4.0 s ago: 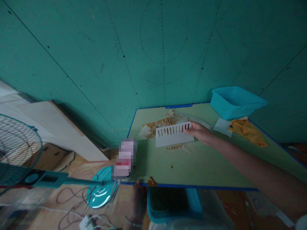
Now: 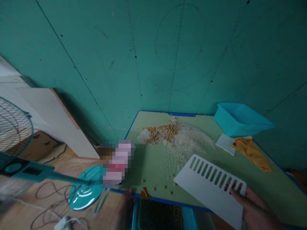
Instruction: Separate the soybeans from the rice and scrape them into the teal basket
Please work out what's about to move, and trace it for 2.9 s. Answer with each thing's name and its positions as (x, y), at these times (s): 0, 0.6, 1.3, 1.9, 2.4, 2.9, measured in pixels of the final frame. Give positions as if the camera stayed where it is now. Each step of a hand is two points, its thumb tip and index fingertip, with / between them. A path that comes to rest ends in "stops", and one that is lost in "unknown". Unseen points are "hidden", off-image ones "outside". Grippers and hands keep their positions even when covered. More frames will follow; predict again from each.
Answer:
white slotted plastic scraper: (213, 187) (205, 184) (199, 188) (197, 188) (186, 188) (172, 166)
right hand: (227, 183)/(225, 178) (219, 181)/(219, 178) (212, 183)/(211, 179) (209, 184)/(208, 180) (198, 180)/(195, 178) (183, 163)/(182, 162)

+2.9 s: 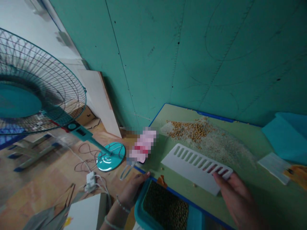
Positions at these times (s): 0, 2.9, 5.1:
white slotted plastic scraper: (196, 167) hidden (245, 171)
left hand: (151, 172)/(155, 176) (149, 174)/(149, 168) (148, 166)/(150, 163)

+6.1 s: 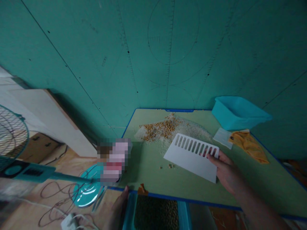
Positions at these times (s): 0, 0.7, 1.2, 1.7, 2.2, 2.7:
white slotted plastic scraper: (193, 156) (186, 160) (185, 163) (187, 170) (185, 145) (183, 152)
left hand: (131, 185)/(133, 180) (130, 186)/(136, 181) (131, 186)/(137, 181) (131, 185)/(135, 180) (131, 185)/(137, 183) (131, 187)/(134, 188)
right hand: (205, 152)/(204, 150) (198, 155)/(197, 153) (193, 157)/(193, 155) (201, 161)/(199, 160) (196, 140)/(196, 138) (194, 146)/(193, 144)

